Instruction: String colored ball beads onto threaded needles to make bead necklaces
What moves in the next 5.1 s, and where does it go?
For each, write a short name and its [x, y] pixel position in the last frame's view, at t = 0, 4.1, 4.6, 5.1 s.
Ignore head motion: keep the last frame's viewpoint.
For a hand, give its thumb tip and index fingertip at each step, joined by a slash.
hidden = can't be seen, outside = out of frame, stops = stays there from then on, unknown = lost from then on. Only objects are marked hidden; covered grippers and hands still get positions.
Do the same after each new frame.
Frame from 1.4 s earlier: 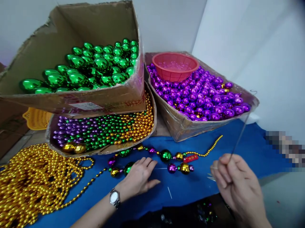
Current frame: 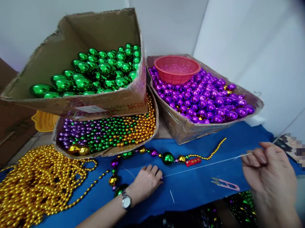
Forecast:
multicolored bead necklace with red tag: [142, 162] [140, 171] stops
large green bead: hidden [140, 156] [149, 156] [157, 157]
left hand: [161, 182]/[159, 177] [142, 161]/[131, 144] [139, 153]/[136, 137] [149, 132]/[148, 132]

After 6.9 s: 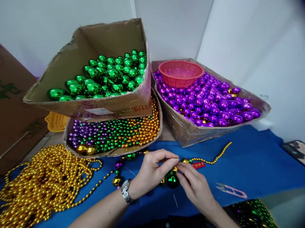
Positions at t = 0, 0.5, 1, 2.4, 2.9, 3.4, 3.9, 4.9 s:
long threaded needle: [179, 161] [175, 165] [176, 163] [233, 126] [219, 135] [204, 140] [186, 142] [174, 152]
multicolored bead necklace with red tag: [145, 168] [145, 168] [145, 168] [149, 160] [149, 169] stops
large green bead: [172, 180] [177, 179] [159, 169] stops
medium purple bead: hidden hidden hidden hidden hidden hidden [177, 117] [163, 139]
left hand: [176, 161]/[180, 161] [177, 161]/[178, 161] [171, 156]/[173, 153] [187, 172]/[185, 166] [197, 122]/[195, 118] [193, 122]/[196, 123] [178, 113]/[181, 108] [165, 138]/[163, 132]
right hand: [180, 174]/[174, 166] [181, 173]/[175, 170] [183, 171]/[179, 173] [230, 149]/[220, 145] [219, 157]/[209, 151] [204, 161]/[197, 155] [194, 164]/[188, 157] [186, 167]/[180, 160]

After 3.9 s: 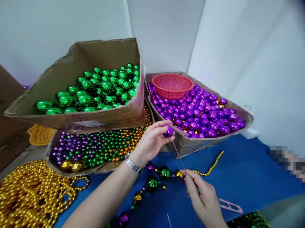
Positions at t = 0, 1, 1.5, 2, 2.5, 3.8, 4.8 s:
long threaded needle: [179, 156] [167, 167] [160, 160] [155, 166] [153, 168] [154, 170] [145, 179]
medium purple bead: [168, 131] [155, 154] [170, 173] [165, 178] [162, 178] [161, 178] [155, 188]
small green bead: hidden hidden hidden hidden [141, 155] [143, 166] [145, 179]
medium gold bead: [76, 167] [76, 167] [76, 167] [76, 167] [76, 167] [76, 167] [120, 164]
left hand: [170, 128]/[172, 122] [157, 153]/[155, 146] [138, 155]/[141, 151] [124, 149]/[127, 147] [139, 155]/[141, 151] [140, 169]/[140, 152] [117, 162]/[121, 153]
right hand: [187, 181]/[181, 173] [180, 184]/[173, 176] [179, 187]/[174, 180] [175, 191]/[169, 185] [173, 190]/[166, 185] [171, 192]/[166, 184] [165, 199]/[159, 195]

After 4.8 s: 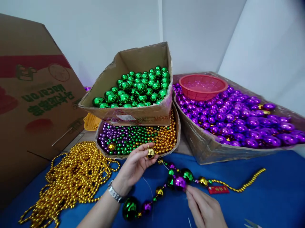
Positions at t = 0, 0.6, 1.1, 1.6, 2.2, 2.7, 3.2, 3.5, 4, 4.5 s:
long threaded needle: [171, 173] [173, 172] [176, 171] [179, 176] [182, 174] [196, 172] [211, 179] [181, 176] [180, 177] [183, 182]
medium purple bead: [180, 184] [181, 182] [180, 177] [184, 183] [190, 185] [203, 185] [219, 193] [193, 190] [192, 190] [191, 192]
small green bead: [171, 173] [173, 172] [173, 168] [178, 175] [185, 177] [198, 176] [214, 183] [186, 180] [183, 180] [185, 184]
medium gold bead: [150, 153] [160, 155] [167, 160] [174, 167] [179, 170] [192, 168] [208, 172] [178, 172] [175, 173] [179, 177]
small purple bead: hidden hidden hidden hidden hidden hidden hidden [160, 155] [163, 157] [176, 166]
left hand: [149, 151]/[151, 144] [158, 152]/[161, 150] [168, 161]/[167, 154] [175, 170]/[174, 159] [131, 138]/[130, 135] [131, 138]/[129, 135] [136, 137]/[136, 132] [160, 156]/[161, 153] [161, 158]/[161, 155] [174, 170]/[172, 167]
right hand: [191, 197]/[185, 192] [194, 196]/[186, 190] [193, 192]/[185, 182] [190, 187]/[187, 179] [195, 188]/[192, 179] [209, 190]/[205, 178] [223, 199]/[220, 185] [201, 194]/[198, 184] [198, 194]/[196, 183] [197, 195]/[194, 189]

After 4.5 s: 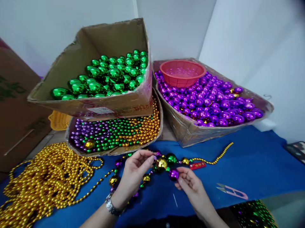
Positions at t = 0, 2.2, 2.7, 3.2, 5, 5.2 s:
long threaded needle: [167, 168] hidden hidden hidden [207, 149] [208, 146]
multicolored bead necklace with red tag: [143, 172] [149, 175] [156, 167] [156, 164] [148, 166] [148, 166]
large green bead: [157, 169] hidden hidden [178, 174] [155, 173] [155, 173]
small gold bead: hidden hidden hidden [188, 173] [165, 173] [165, 173]
medium purple bead: [174, 175] hidden hidden [196, 173] [172, 173] [172, 173]
small green bead: [168, 169] hidden hidden [203, 171] [180, 172] [180, 172]
medium gold bead: [162, 164] hidden hidden [212, 171] [187, 173] [187, 173]
small purple bead: [158, 155] hidden hidden [221, 169] [193, 175] [193, 175]
left hand: [155, 159]/[154, 156] [170, 203]/[172, 178] [148, 183]/[155, 169] [138, 178]/[142, 167] [141, 67]/[138, 75] unknown

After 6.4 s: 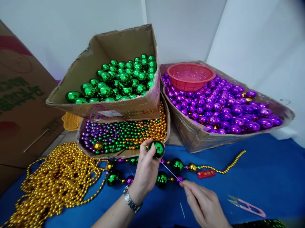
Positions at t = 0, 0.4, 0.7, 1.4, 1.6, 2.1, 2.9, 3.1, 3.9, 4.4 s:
long threaded needle: [171, 172] [175, 173] [175, 171] [173, 160] [180, 157] [178, 156] [167, 159] [168, 161] [191, 189] [197, 182]
large green bead: [157, 149] [162, 154] [165, 159] [180, 172] [186, 169] [185, 170] [177, 170] [178, 172] [189, 193] [192, 200]
small gold bead: hidden hidden hidden hidden hidden hidden [156, 146] [160, 149] [180, 169] [195, 184]
left hand: [154, 146]/[152, 141] [165, 155]/[154, 143] [169, 165]/[156, 147] [155, 151]/[158, 142] [139, 132]/[141, 130] [136, 135]/[138, 134] [155, 145]/[157, 142] [159, 149]/[160, 145] [187, 189]/[188, 189] [196, 177]/[196, 177]
right hand: [189, 192]/[181, 186] [187, 189]/[180, 182] [188, 188]/[181, 181] [186, 183]/[185, 191] [191, 183]/[190, 191] [190, 184]/[187, 190] [188, 187]/[184, 192] [189, 188]/[185, 193] [199, 199]/[193, 197] [196, 193]/[188, 188]

